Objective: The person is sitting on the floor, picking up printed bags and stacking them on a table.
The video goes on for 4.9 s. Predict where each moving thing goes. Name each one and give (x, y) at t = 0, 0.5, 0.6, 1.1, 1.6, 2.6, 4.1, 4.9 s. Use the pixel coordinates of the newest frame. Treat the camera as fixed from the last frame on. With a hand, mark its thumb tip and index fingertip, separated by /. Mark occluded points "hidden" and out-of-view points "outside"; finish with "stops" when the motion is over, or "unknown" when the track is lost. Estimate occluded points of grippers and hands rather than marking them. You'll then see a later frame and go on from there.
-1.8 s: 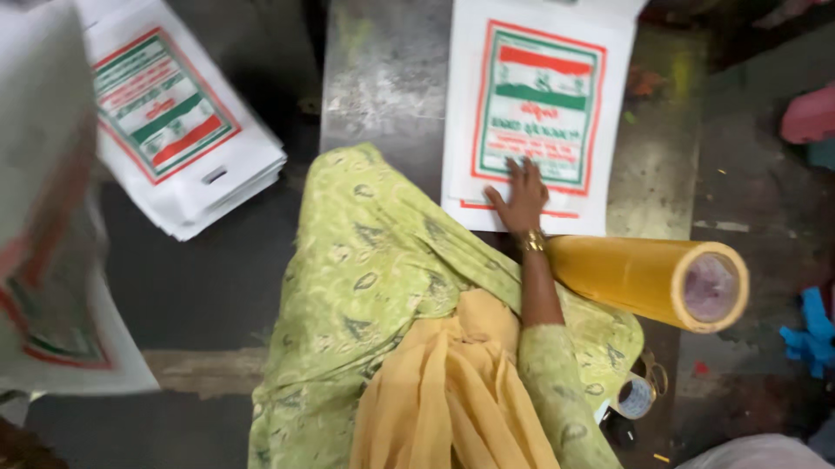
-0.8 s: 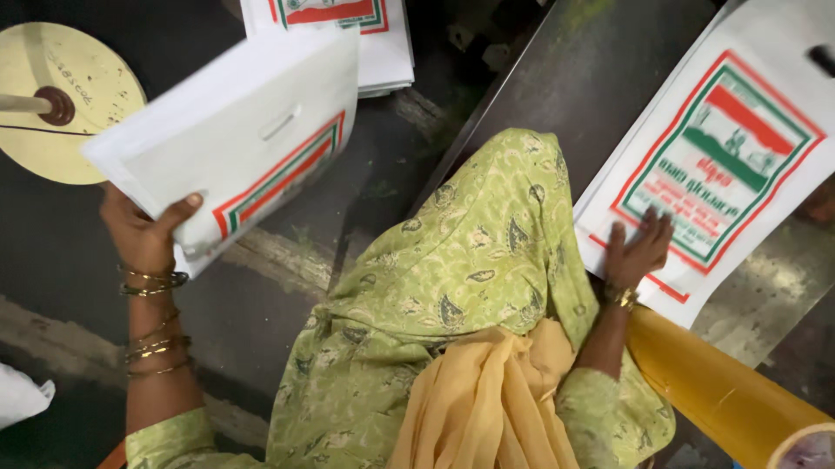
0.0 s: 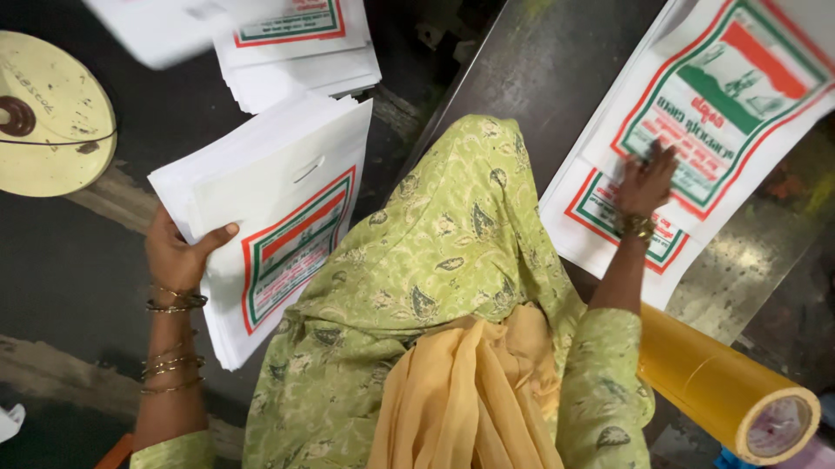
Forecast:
bundle of white printed bags: (271, 221) (241, 143) (245, 130) (291, 200) (221, 5) hidden hidden hidden
white bag with red and green print: (718, 104) (668, 163) (680, 162) hidden hidden hidden hidden hidden
white bag with red and green print: hidden hidden hidden (716, 135) (681, 159) hidden hidden hidden
left hand: (231, 226)/(201, 196) (217, 207)/(173, 179) (213, 208)/(168, 176) (245, 205)/(230, 168) (182, 54)/(170, 1) (614, 160)/(631, 120) (606, 125)/(586, 135) (608, 122)/(588, 128)
right hand: (631, 154)/(668, 141) (590, 218)/(621, 208) (609, 204)/(644, 195) (615, 179)/(648, 167) (600, 214)/(627, 204) (574, 213)/(609, 201) (624, 173)/(658, 159) (607, 211)/(622, 200)

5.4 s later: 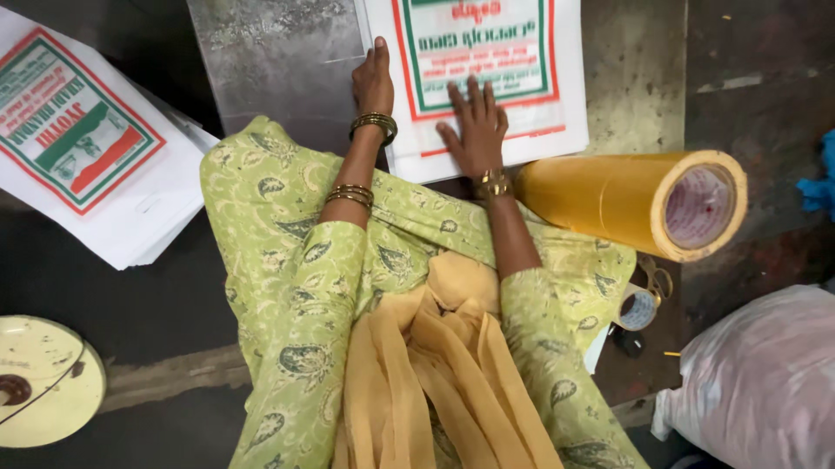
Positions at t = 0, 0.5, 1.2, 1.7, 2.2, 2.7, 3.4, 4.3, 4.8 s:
left hand: (379, 39)/(386, 53) (379, 37)/(379, 47) (383, 34)/(373, 49) (375, 34)/(379, 48) (373, 33)/(381, 46) (377, 36)/(386, 52) (373, 41)/(384, 57) (369, 35)/(381, 51) (363, 33)/(380, 54)
right hand: (437, 125)/(453, 86) (441, 130)/(456, 101) (431, 147)/(447, 109) (435, 114)/(454, 79) (432, 143)/(446, 107) (447, 114)/(459, 92) (434, 151)/(447, 116) (430, 144)/(444, 111) (448, 124)/(456, 121)

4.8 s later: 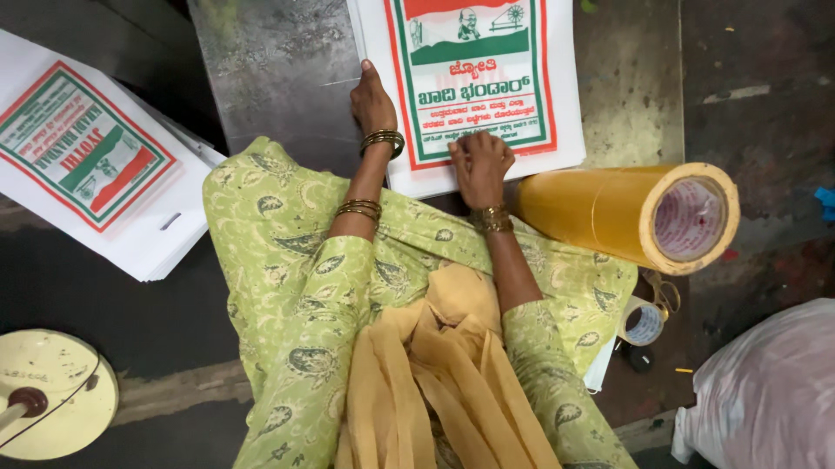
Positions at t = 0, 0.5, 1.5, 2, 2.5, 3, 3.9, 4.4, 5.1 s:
left hand: (366, 61)/(383, 78) (367, 61)/(386, 88) (384, 124)/(383, 121) (382, 121)/(382, 124) (380, 122)/(380, 127) (385, 109)/(384, 107) (383, 102)/(389, 118) stops
right hand: (449, 143)/(458, 140) (431, 145)/(448, 108) (430, 139)/(445, 110) (430, 153)/(449, 130) (425, 141)/(445, 106) (435, 146)/(453, 127) (434, 142)/(453, 111) (431, 120)/(460, 75) (434, 151)/(458, 116)

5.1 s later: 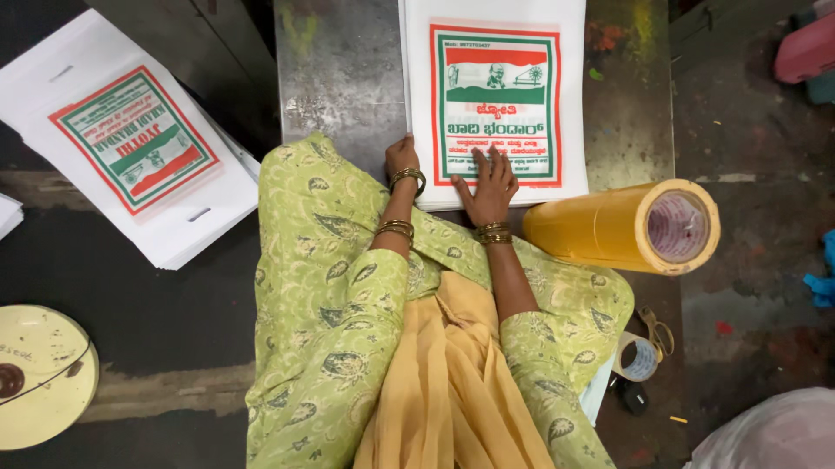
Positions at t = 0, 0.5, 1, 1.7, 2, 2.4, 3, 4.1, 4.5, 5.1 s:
right hand: (453, 178)/(476, 151) (450, 161)/(472, 130) (453, 172)/(476, 152) (454, 167)/(475, 151) (459, 166)/(475, 154) (456, 165)/(479, 142) (459, 166)/(474, 162) (462, 166)/(476, 154) (465, 164)/(482, 149) (470, 166)/(482, 164)

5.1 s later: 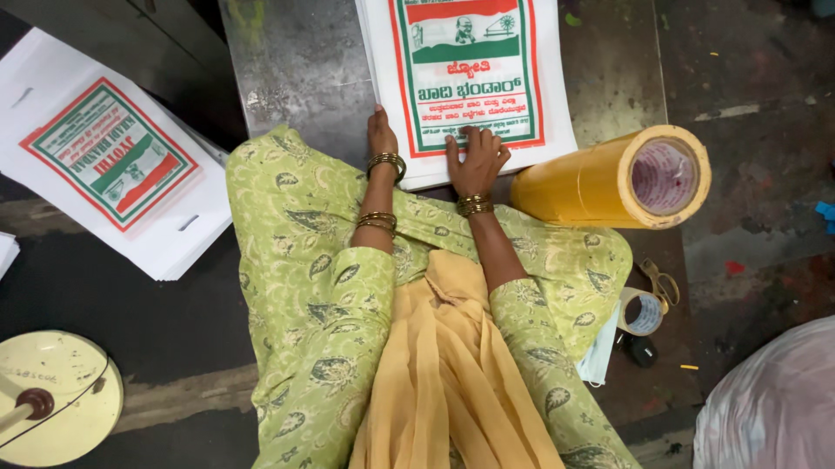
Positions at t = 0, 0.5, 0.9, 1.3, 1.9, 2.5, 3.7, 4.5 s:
right hand: (449, 137)/(463, 134) (437, 139)/(453, 111) (438, 138)/(459, 122) (439, 137)/(460, 113) (442, 136)/(462, 124) (440, 136)/(459, 111) (436, 135)/(455, 103) (443, 133)/(459, 109)

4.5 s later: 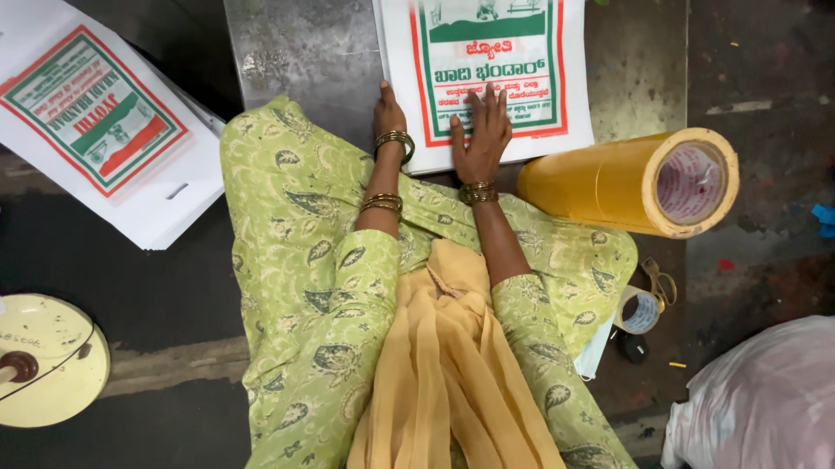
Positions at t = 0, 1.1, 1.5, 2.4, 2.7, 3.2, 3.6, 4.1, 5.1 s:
right hand: (454, 118)/(472, 93) (459, 116)/(473, 90) (456, 118)/(462, 104) (451, 118)/(470, 89) (459, 118)/(468, 101) (460, 115)/(475, 91) (459, 116)/(468, 102) (465, 113)/(473, 97) (470, 114)/(475, 102)

